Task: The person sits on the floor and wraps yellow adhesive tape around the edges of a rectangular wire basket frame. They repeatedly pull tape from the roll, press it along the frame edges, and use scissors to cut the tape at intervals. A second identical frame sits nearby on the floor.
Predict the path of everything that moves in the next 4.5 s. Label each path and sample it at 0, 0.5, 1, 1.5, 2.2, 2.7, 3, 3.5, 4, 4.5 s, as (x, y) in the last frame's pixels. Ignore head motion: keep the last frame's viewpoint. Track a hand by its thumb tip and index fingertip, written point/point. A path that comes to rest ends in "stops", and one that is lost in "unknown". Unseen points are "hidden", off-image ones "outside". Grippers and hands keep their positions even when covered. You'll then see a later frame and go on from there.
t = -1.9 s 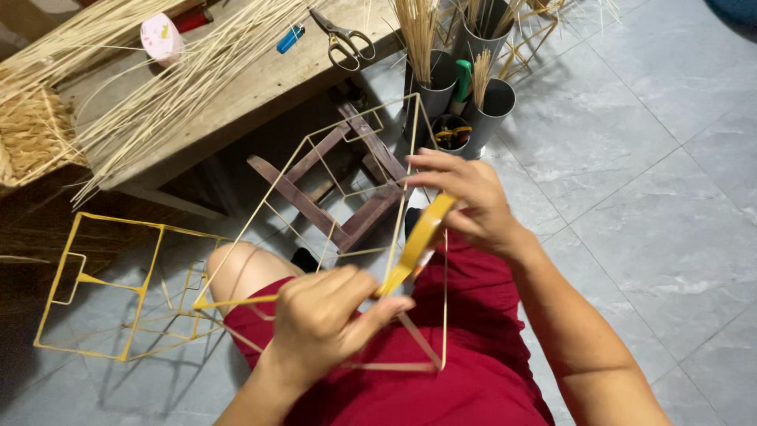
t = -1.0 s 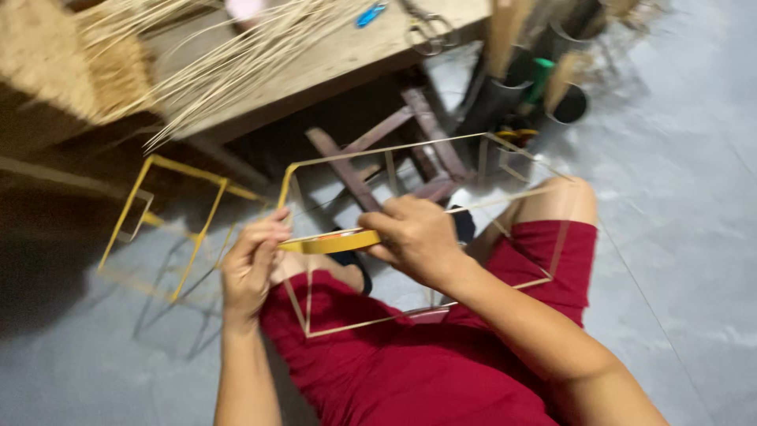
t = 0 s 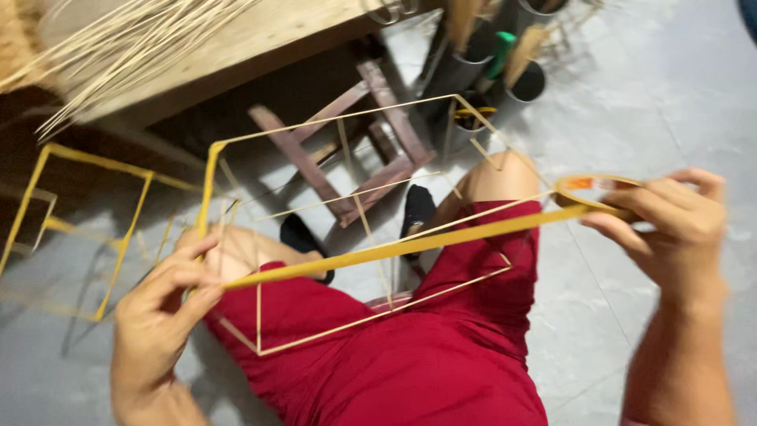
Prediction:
rectangular wire basket frame: (367, 225) (374, 222) (378, 220) (370, 221) (384, 218) (378, 217) (391, 239) (400, 273) (367, 285) (379, 264)
roll of yellow tape: (601, 196) (583, 176) (566, 189) (559, 183) (571, 177) (563, 192) (600, 240) (429, 332) (382, 416) (615, 263)
left hand: (221, 293)/(216, 280) (215, 285)/(220, 287) (231, 280)/(237, 266) (344, 243)/(338, 239) (444, 227)/(451, 202) (561, 192)/(543, 186) (620, 291)/(567, 280) (370, 376)/(356, 348) (304, 401)/(302, 371) (303, 367)/(295, 359)
right hand: (592, 222)/(619, 205) (560, 188)/(585, 183) (537, 193)/(532, 178) (372, 241)/(371, 230) (585, 178)/(603, 147) (570, 198)/(568, 189) (581, 217)/(590, 223) (447, 330)/(462, 309) outside (591, 308)/(615, 280)

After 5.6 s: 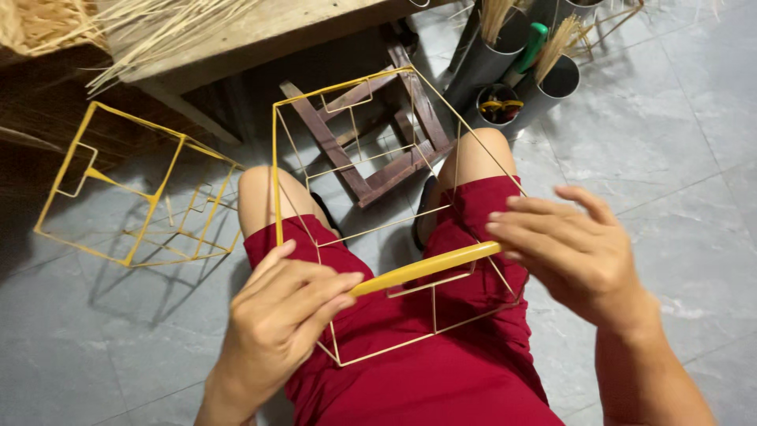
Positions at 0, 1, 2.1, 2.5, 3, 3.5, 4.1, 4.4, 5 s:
rectangular wire basket frame: (390, 219) (391, 228) (377, 248) (348, 234) (383, 199) (366, 191) (368, 200) (387, 198) (387, 196)
roll of yellow tape: (530, 245) hidden (550, 245) (439, 272) (297, 223) (283, 266) (640, 173) (622, 148) (605, 139)
left hand: (352, 297)/(353, 278) (413, 273)/(387, 284) (512, 282)/(514, 273) (417, 361)/(359, 338) (242, 223)/(234, 211) (239, 257)/(236, 235) (239, 252)/(233, 247) (241, 252)/(240, 251) (237, 247)/(231, 238)
right hand: (506, 244)/(500, 226) (503, 249)/(487, 226) (538, 232)/(535, 212) (428, 231)/(425, 210) (326, 220)/(313, 196) (301, 330)/(299, 281) (628, 199)/(656, 178) (603, 162)/(625, 148) (583, 144)/(595, 135)

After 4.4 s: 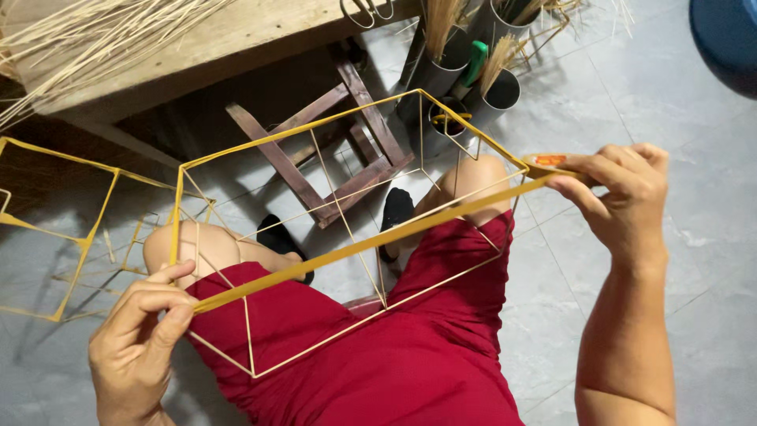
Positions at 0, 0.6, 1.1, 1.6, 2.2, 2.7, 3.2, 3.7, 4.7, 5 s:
rectangular wire basket frame: (345, 231) (344, 232) (338, 231) (337, 229) (343, 229) (340, 227) (354, 222) (428, 188) (335, 194) (335, 186)
roll of yellow tape: (562, 169) (546, 162) (516, 173) (488, 185) (504, 187) (497, 175) (513, 185) (564, 167) (367, 267) (445, 257)
left hand: (189, 308)/(189, 306) (185, 302)/(177, 293) (211, 295)/(213, 287) (284, 263)/(274, 265) (342, 255)/(335, 253) (434, 223)/(437, 197) (525, 170)/(503, 167) (540, 156)/(528, 170) (279, 261)/(296, 287) (278, 267)/(299, 275)
right hand: (547, 183)/(565, 170) (528, 167)/(537, 158) (452, 201)/(444, 189) (333, 245)/(343, 236) (420, 209)/(422, 214) (531, 180)/(536, 150) (511, 202)/(506, 199) (564, 187)/(583, 194) (396, 314)/(402, 262) (469, 320)/(473, 262)

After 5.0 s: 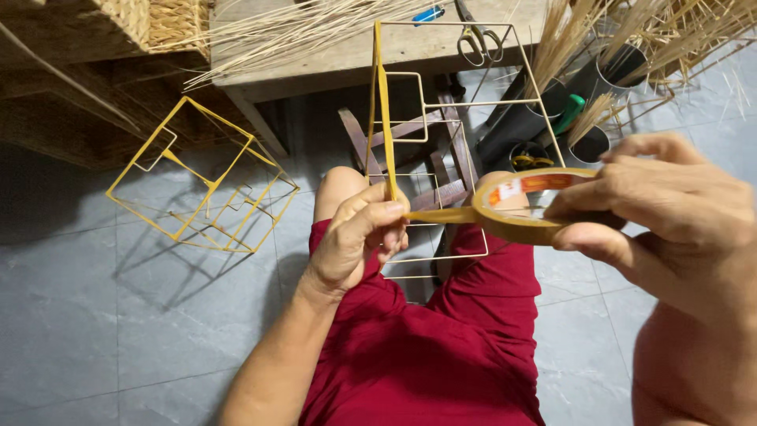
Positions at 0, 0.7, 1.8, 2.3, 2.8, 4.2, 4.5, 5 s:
rectangular wire basket frame: (455, 154) (474, 153) (475, 150) (472, 145) (471, 151) (405, 201) (403, 192) (410, 177)
roll of yellow tape: (546, 205) (634, 199) (559, 188) (551, 194) (538, 191) (333, 206) (318, 198) (306, 165)
left hand: (394, 206)/(405, 220) (401, 210)/(410, 226) (470, 218)/(447, 212) (473, 215)/(447, 206) (605, 223)/(600, 219) (287, 194)/(308, 211) (277, 197)/(276, 201) (303, 187)/(279, 186)
right hand: (557, 253)/(568, 215) (602, 223)/(649, 209) (531, 209)/(533, 188) (552, 207)/(582, 154) (539, 237)/(546, 216) (354, 212)/(355, 191) (336, 199)/(341, 182) (316, 156)/(316, 155)

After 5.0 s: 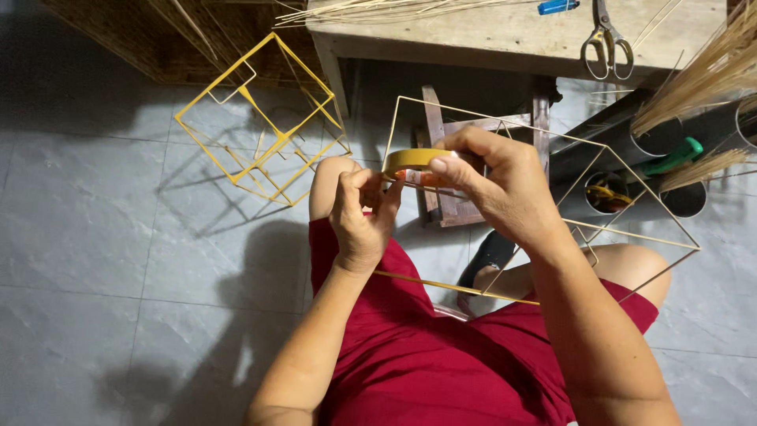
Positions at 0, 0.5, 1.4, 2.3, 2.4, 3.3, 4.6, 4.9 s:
roll of yellow tape: (423, 168) (406, 161) (679, 208) (744, 245) (742, 244) (696, 233) (723, 236) (730, 241)
left hand: (399, 181)/(376, 175) (391, 174)/(377, 168) (377, 166)/(387, 152) (391, 165)/(392, 153) (390, 165)/(392, 153) (390, 165)/(395, 152) (397, 170)/(397, 166) (411, 175)/(410, 157)
right hand: (441, 163)/(435, 158) (406, 147)/(399, 138) (698, 219)/(684, 191) (724, 236)/(733, 235) (720, 237)/(729, 235) (664, 216)/(663, 206) (441, 185)/(440, 149) (544, 209)/(543, 171)

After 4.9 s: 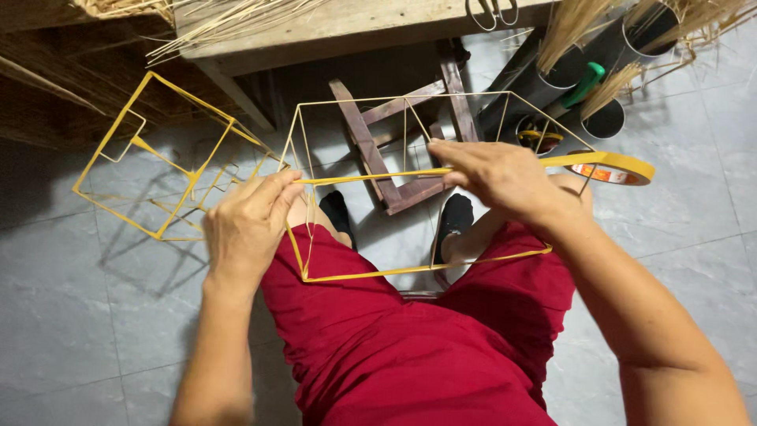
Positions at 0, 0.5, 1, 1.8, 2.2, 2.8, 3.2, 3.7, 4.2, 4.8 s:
rectangular wire basket frame: (432, 183) (433, 186) (451, 183) (487, 214) (505, 283) (451, 278) (461, 261) (475, 245) (467, 250) (457, 247)
roll of yellow tape: (608, 168) (618, 170) (615, 163) (663, 226) (522, 315) (496, 391) (664, 326) (644, 294) (548, 315) (547, 308)
left hand: (303, 189)/(296, 172) (433, 174)/(431, 172) (480, 164)/(484, 143) (673, 250)/(633, 227) (482, 341)/(456, 314) (374, 354)/(382, 332) (371, 342)/(369, 323) (372, 316)/(373, 306) (408, 330)/(412, 316) (466, 321)/(448, 314)
right hand: (449, 181)/(436, 145) (449, 163)/(448, 156) (584, 167)/(592, 125) (660, 240)/(672, 232) (546, 335)/(562, 321) outside/(540, 423) (650, 359)/(689, 348) (625, 319)/(657, 307) (546, 325)/(547, 300) (508, 311)/(508, 288)

